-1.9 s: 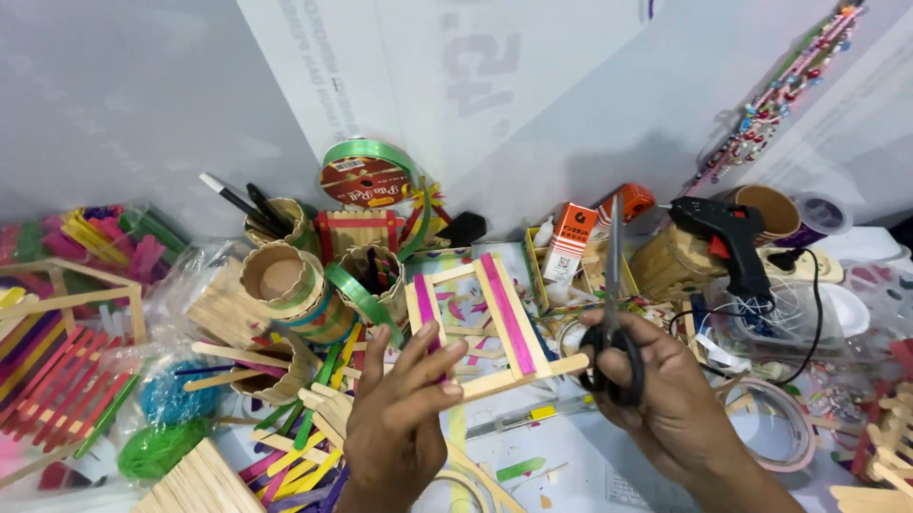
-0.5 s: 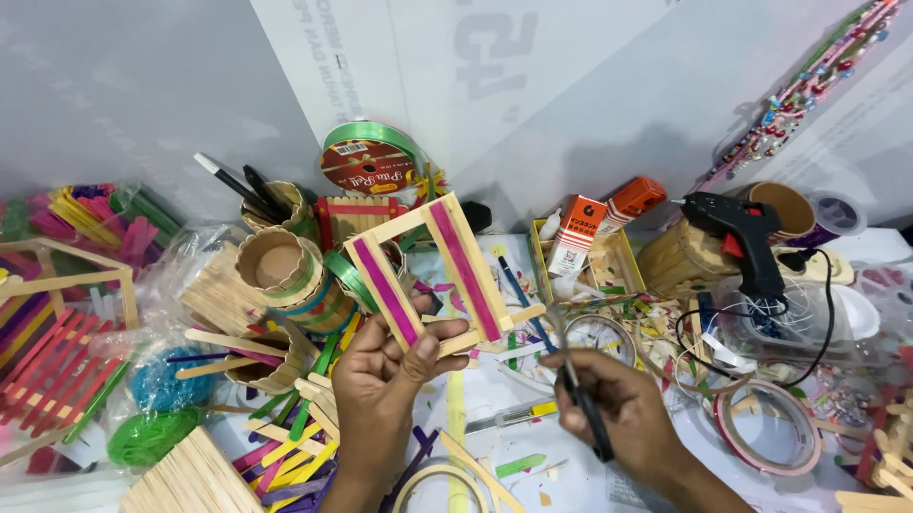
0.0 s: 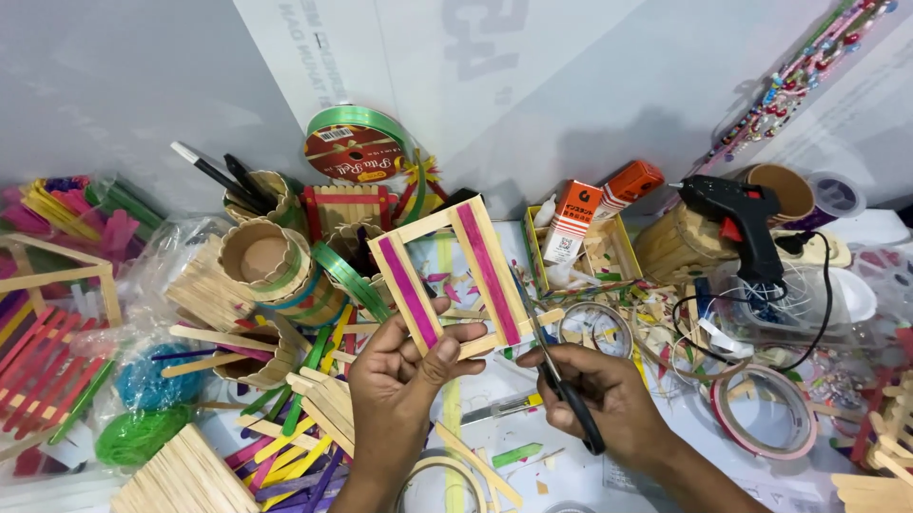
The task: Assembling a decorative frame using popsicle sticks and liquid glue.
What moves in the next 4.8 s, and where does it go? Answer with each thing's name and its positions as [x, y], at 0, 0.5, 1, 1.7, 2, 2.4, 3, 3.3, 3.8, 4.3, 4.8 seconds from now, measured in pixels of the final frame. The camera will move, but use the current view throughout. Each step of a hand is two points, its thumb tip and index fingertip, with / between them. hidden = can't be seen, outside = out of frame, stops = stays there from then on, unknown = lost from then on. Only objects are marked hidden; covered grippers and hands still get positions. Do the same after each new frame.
popsicle stick frame with magenta stripes: [451, 281] [452, 283] [447, 280] [448, 282] [449, 283] [450, 283] [450, 284] [453, 287] [420, 274] [419, 270] [518, 325]
black-handled scissors: [551, 368] [548, 367] [549, 367] [551, 365] [553, 363] [556, 365] [554, 365] [555, 365] [546, 351] [528, 409] [529, 417]
left hand: [455, 339]/[450, 305] [456, 342]/[452, 309] [455, 343]/[451, 312] [455, 347]/[451, 312] [458, 349]/[453, 313] [458, 352]/[453, 311] [454, 350]/[452, 314] [460, 355]/[455, 316] [430, 334]/[423, 298] [410, 319]/[419, 299] [484, 365]/[495, 340]
right hand: [545, 405]/[521, 363] [542, 407]/[519, 365] [538, 410]/[524, 362] [539, 414]/[529, 362] [544, 413]/[534, 361] [549, 409]/[538, 359] [545, 418]/[534, 359] [542, 414]/[535, 353] [536, 393]/[527, 346] [563, 439]/[532, 395] [544, 356]/[548, 323]

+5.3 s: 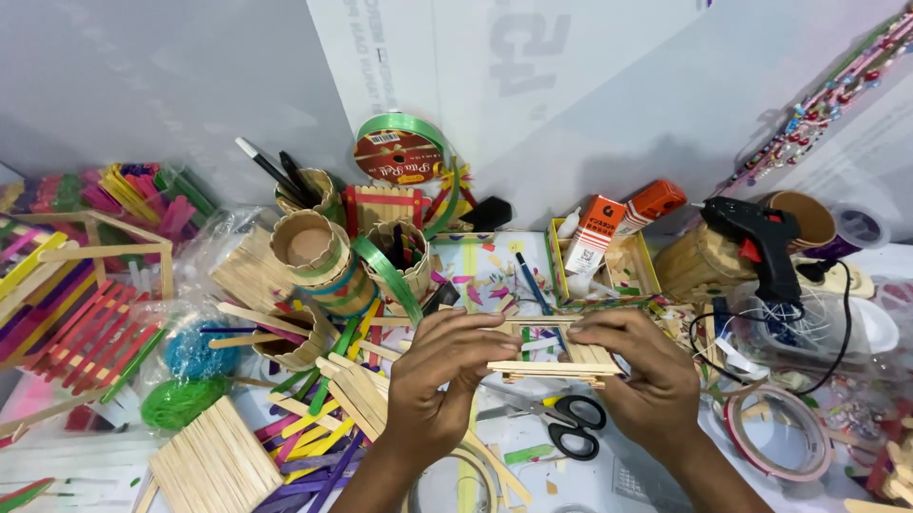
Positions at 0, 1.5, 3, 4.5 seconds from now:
popsicle stick frame with magenta stripes: [549, 349] [523, 334] [526, 337] [397, 298]
left hand: [492, 359]/[513, 352] [482, 328]/[486, 335] [483, 332]/[466, 303] [325, 299]/[334, 282]
right hand: [595, 358]/[576, 332] [591, 330]/[576, 304] [571, 345]/[567, 314] [407, 401]/[413, 395]

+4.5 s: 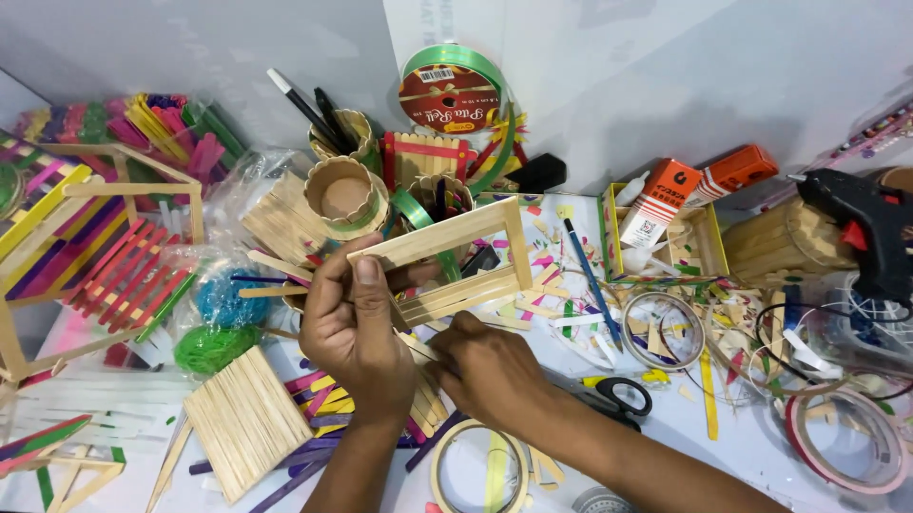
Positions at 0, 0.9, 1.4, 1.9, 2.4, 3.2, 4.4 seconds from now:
popsicle stick frame with magenta stripes: [445, 266] [499, 289] [561, 327] [563, 330] [566, 329] [567, 331] [573, 332]
plain wooden popsicle stick: [419, 346] [549, 329] [570, 287] [572, 293] [579, 296] [578, 302] [583, 311]
left hand: [366, 263]/[375, 243] [451, 268]/[457, 253] [517, 292]/[525, 271] [520, 297]/[530, 282] [522, 298]/[532, 284] [528, 302]/[540, 290] [527, 309]/[538, 297]
right hand: [440, 370]/[447, 364] [637, 336]/[624, 327] [639, 298]/[646, 293] [631, 300]/[641, 296] [650, 314]/[655, 288] [651, 314]/[655, 289] [659, 330]/[672, 288]

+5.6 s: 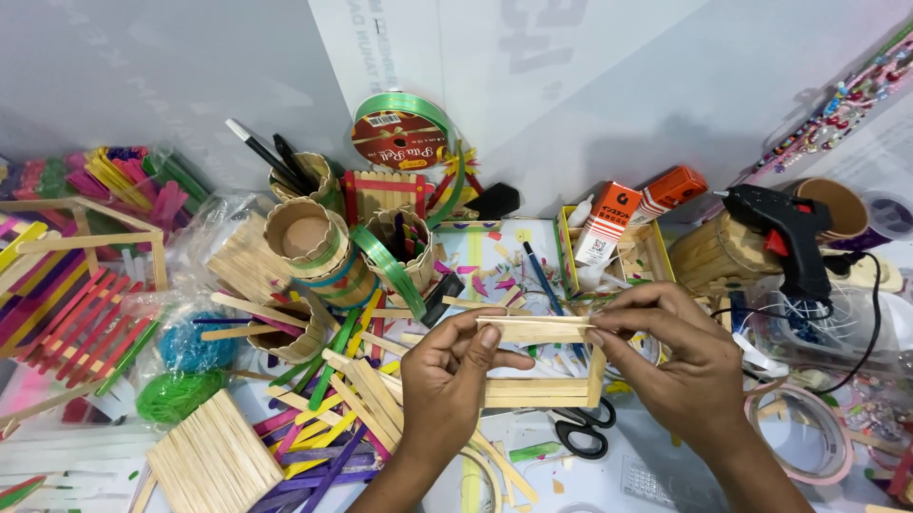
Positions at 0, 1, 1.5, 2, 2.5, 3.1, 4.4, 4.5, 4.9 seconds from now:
popsicle stick frame with magenta stripes: [536, 362] [531, 363] [525, 378] [481, 397] stops
black-handled scissors: [556, 415] [556, 415] [556, 415] [551, 415] [547, 416] [564, 425] [555, 372] stops
plain wooden popsicle stick: [536, 325] [535, 326] [576, 308] [497, 351] [466, 337] [463, 332] [499, 370] stops
left hand: [495, 332]/[506, 321] [492, 326]/[503, 312] [489, 328]/[503, 316] [500, 335]/[509, 312] [469, 325]/[472, 294] [475, 333]/[471, 295] [510, 363]/[520, 359] [512, 365]/[521, 359] [517, 369]/[524, 365]
right hand: [591, 335]/[594, 318] [601, 341]/[592, 331] [601, 334]/[601, 315] [504, 397]/[512, 407] [582, 441]/[551, 399] [590, 449]/[559, 410] [584, 441]/[549, 363] stops

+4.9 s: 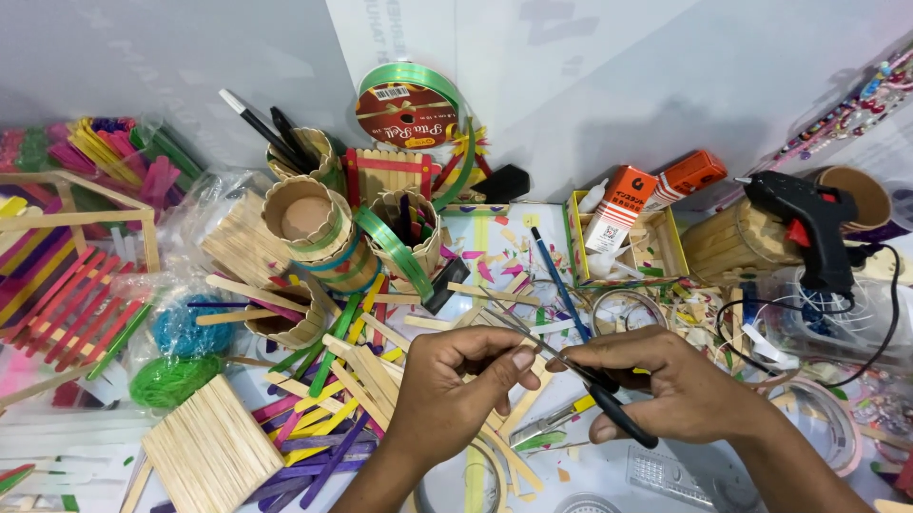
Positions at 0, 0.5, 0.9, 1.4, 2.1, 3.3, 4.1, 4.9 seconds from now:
popsicle stick frame with magenta stripes: [505, 399] [505, 399] [505, 399] [505, 399] [505, 399] [496, 374] [553, 370] [550, 368]
black-handled scissors: [571, 363] [567, 362] [568, 361] [572, 363] [632, 377] [639, 413] stops
plain wooden popsicle stick: [514, 361] [512, 361] [513, 360] [517, 365] [476, 347] [567, 313] [560, 335] [556, 340]
left hand: [530, 358]/[536, 353] [528, 356]/[535, 353] [529, 356]/[538, 352] [533, 360]/[544, 357] [441, 302]/[432, 281] [470, 329]/[473, 305] [515, 323]/[524, 304] [522, 326]/[529, 309]
right hand: [594, 430]/[556, 352] [593, 432]/[559, 352] [596, 429]/[564, 346] [599, 416]/[568, 348] [649, 427]/[633, 380] [596, 347]/[588, 335] [608, 351]/[591, 334] [596, 360]/[583, 333]

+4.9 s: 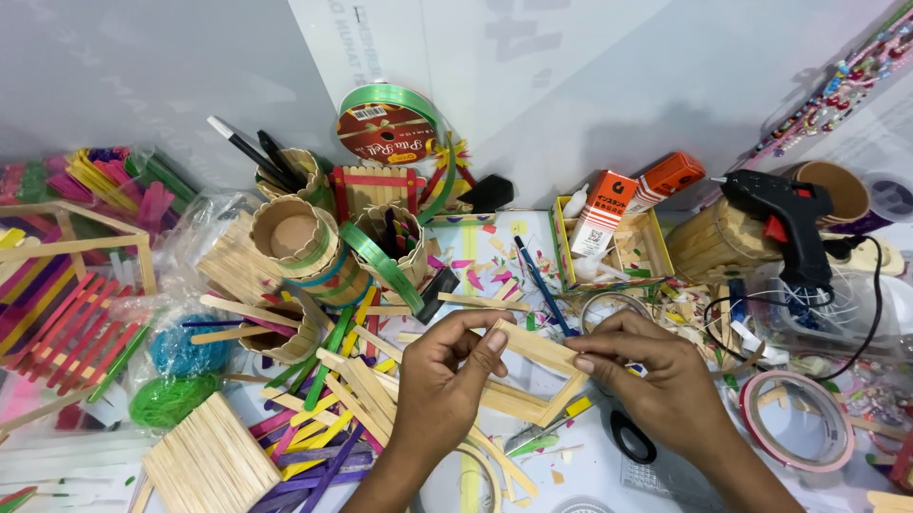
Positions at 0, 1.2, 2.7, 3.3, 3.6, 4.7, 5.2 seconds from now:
plain wooden popsicle stick: [539, 346] [532, 341] [533, 351] [534, 352] [531, 351] [529, 342] [526, 330]
left hand: [503, 334]/[511, 317] [496, 335]/[507, 323] [486, 343]/[504, 326] [486, 346]/[501, 329] [483, 344]/[500, 327] [455, 332]/[478, 322] [454, 321]/[468, 300]
right hand: [580, 364]/[566, 338] [570, 353]/[567, 325] [579, 365]/[583, 342] [580, 368]/[584, 345] [577, 373]/[582, 346] [601, 363]/[612, 340] [594, 355]/[606, 336]

